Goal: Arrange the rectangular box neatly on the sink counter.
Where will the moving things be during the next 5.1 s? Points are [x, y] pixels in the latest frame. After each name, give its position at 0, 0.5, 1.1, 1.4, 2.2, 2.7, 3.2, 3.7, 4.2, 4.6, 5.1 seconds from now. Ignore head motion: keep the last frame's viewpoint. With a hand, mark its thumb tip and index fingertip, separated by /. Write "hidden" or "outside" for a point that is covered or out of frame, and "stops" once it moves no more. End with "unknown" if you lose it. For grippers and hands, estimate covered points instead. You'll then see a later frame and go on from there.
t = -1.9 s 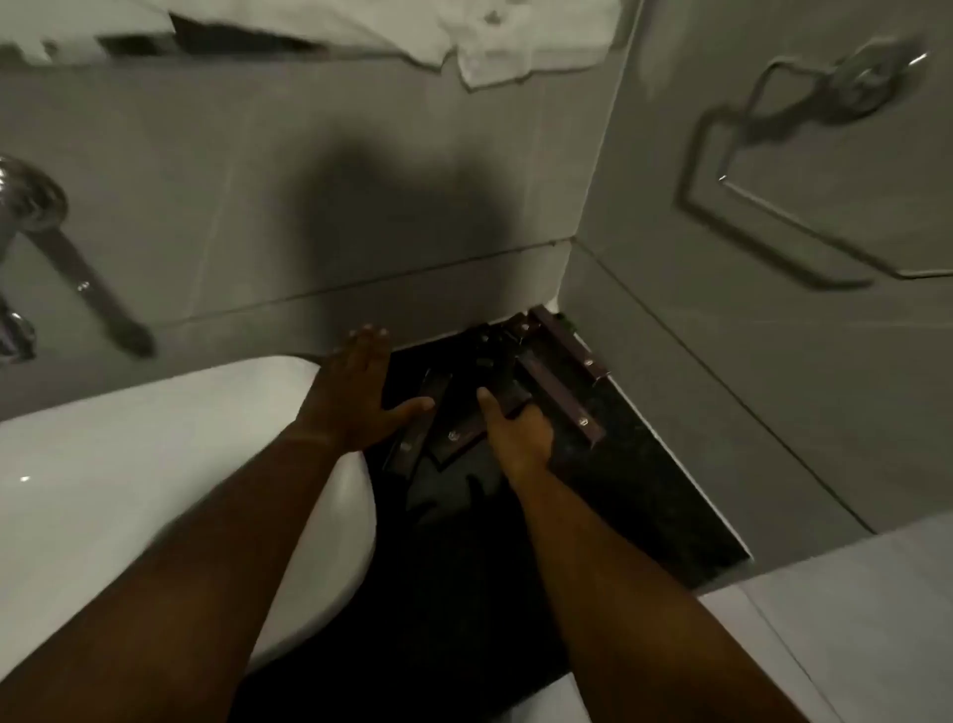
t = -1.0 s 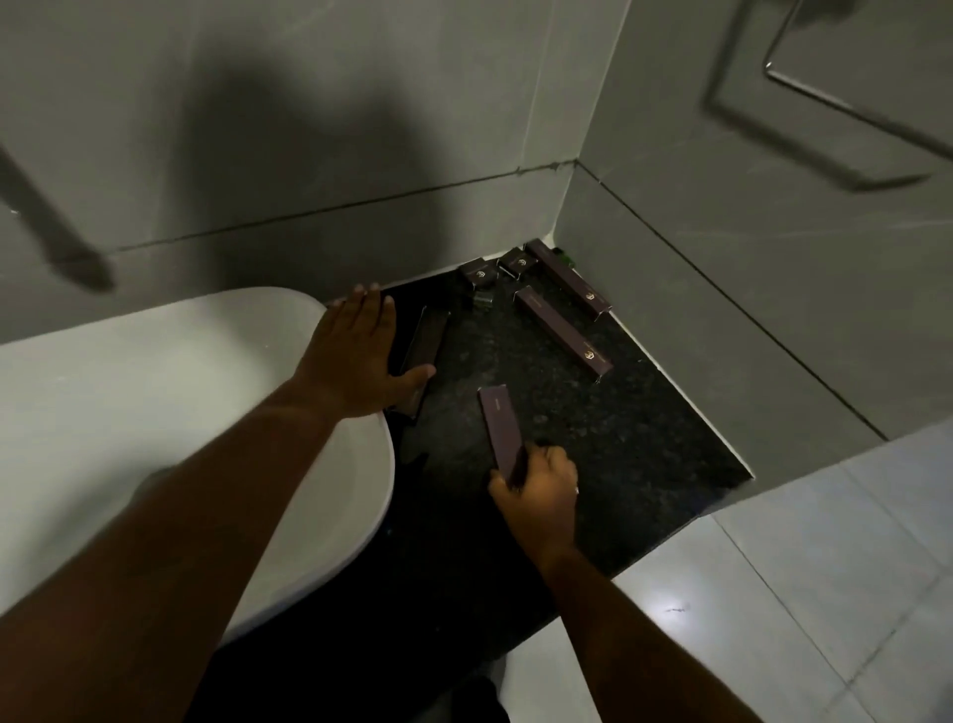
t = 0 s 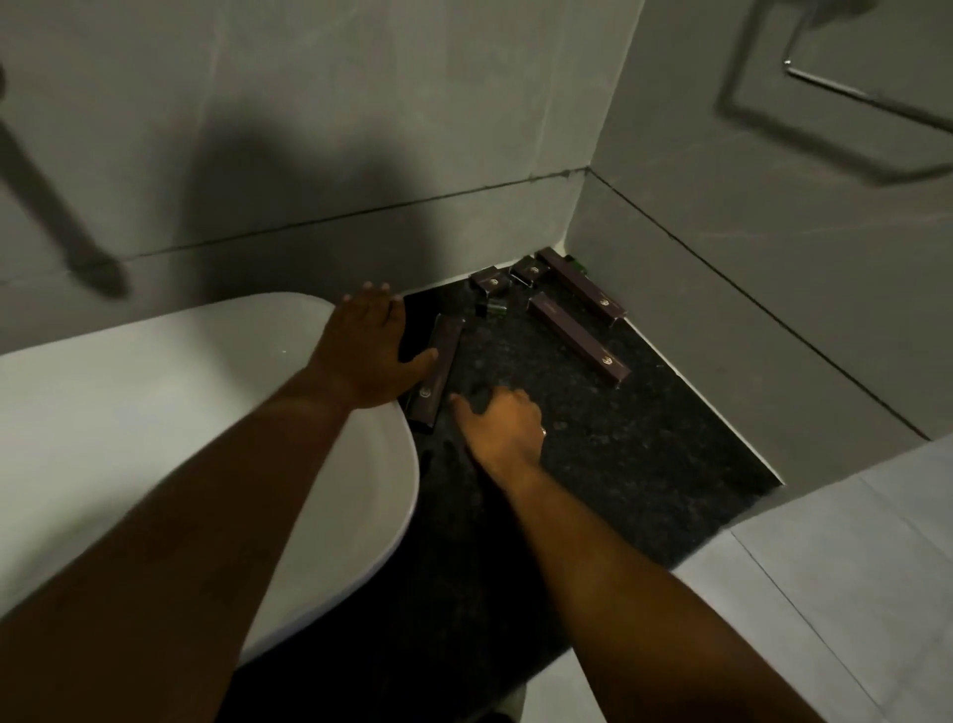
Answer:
long wide maroon box: [436, 371] [464, 367] [576, 461] [577, 459] [576, 459] [567, 465] [574, 470] stops
long narrow maroon box: [579, 338] [579, 338] [579, 338] [579, 338] [579, 338] [579, 338] [573, 333] [617, 421] stops
left hand: [433, 352]/[394, 297] [424, 345]/[398, 294] [423, 348]/[398, 305] [421, 348]/[398, 304] [422, 348]/[401, 303] [423, 348]/[400, 307] [420, 349]/[399, 309] [422, 350]/[399, 312] [421, 353]/[396, 318] [422, 352]/[399, 314] [419, 351]/[402, 309]
right hand: [452, 394]/[488, 403] [471, 405]/[493, 396] [584, 507]/[613, 479] [529, 536]/[568, 504] [580, 500]/[613, 465] [574, 502]/[605, 465] [596, 377]/[615, 362] [637, 477]/[650, 457] [640, 481]/[652, 460] [622, 382]/[650, 364] [605, 334]/[614, 328]

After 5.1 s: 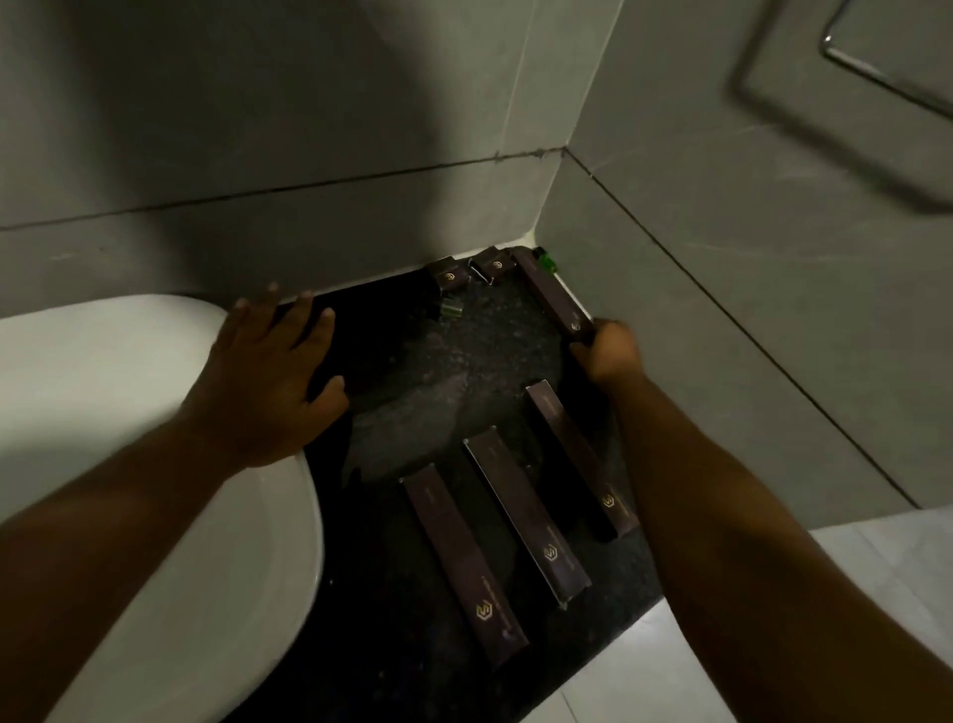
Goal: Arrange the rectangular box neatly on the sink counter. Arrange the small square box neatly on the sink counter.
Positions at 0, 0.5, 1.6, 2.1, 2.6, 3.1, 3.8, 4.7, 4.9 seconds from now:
long narrow maroon box: [555, 295] [627, 418] [624, 414] [638, 433] [624, 423] stops
small square maroon box: [491, 265] [491, 265] [491, 265] [491, 265] [491, 265] [483, 263] [415, 386] [386, 417] [389, 417]
left hand: [339, 381]/[325, 320] [342, 381]/[321, 327] [341, 382]/[321, 327] [338, 384]/[317, 336] [342, 375]/[313, 313] [310, 344]/[291, 296] [304, 333]/[289, 285] [303, 333]/[289, 278] [303, 333]/[288, 277]
right hand: [573, 346]/[584, 338] [650, 487]/[660, 464] [645, 465]/[661, 445] [657, 493]/[671, 476] [624, 414]/[656, 393] [483, 286]/[485, 259] [428, 408]/[402, 360] [401, 443]/[369, 391] [394, 393]/[400, 335]

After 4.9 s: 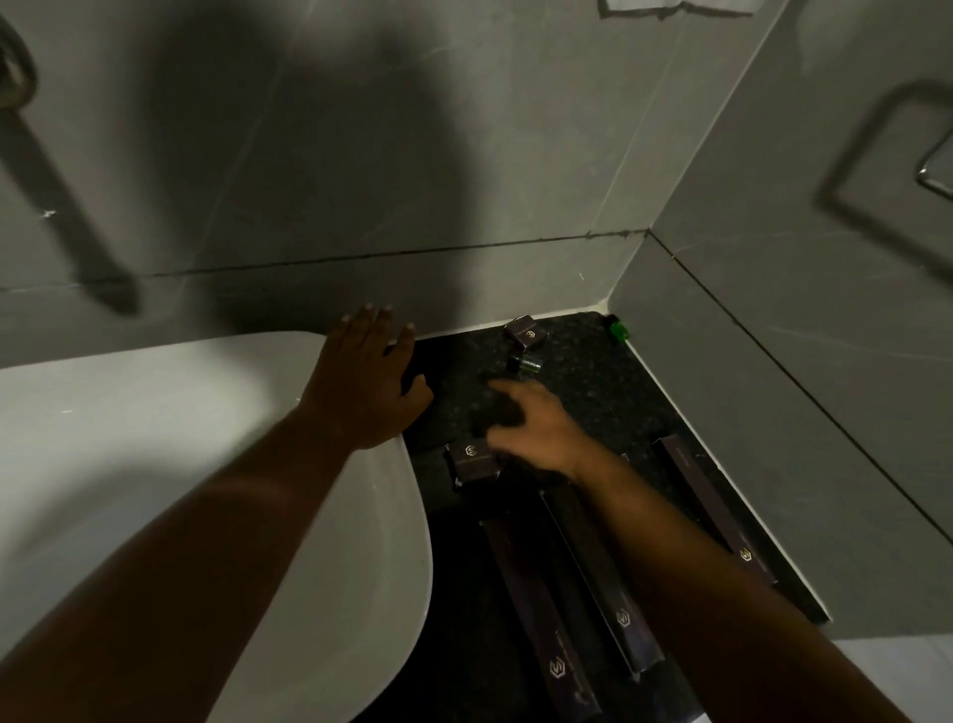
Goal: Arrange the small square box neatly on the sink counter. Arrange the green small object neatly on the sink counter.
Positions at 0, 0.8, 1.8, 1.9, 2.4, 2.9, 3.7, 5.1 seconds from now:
small square maroon box: [526, 331] [587, 359] [530, 445] stops
small pale green bottle: [526, 365] [526, 365] [526, 365] [526, 365] [525, 361] [603, 414] [591, 429] [591, 429]
small bright green bottle: [618, 329] [618, 329] [618, 329] [618, 329] [618, 329] [618, 329] [622, 319] [648, 412]
left hand: [424, 377]/[407, 325] [421, 377]/[408, 331] [424, 374]/[410, 325] [424, 375]/[410, 326] [422, 374]/[409, 326] [422, 374]/[407, 332] [417, 379]/[401, 338] [415, 378]/[396, 341]
right hand: [485, 438]/[491, 385] [565, 364]/[594, 360] [540, 474]/[519, 420] [535, 460]/[526, 399] [514, 355]/[523, 342] [606, 418]/[608, 401] [615, 325]/[624, 320] [652, 426]/[657, 399]

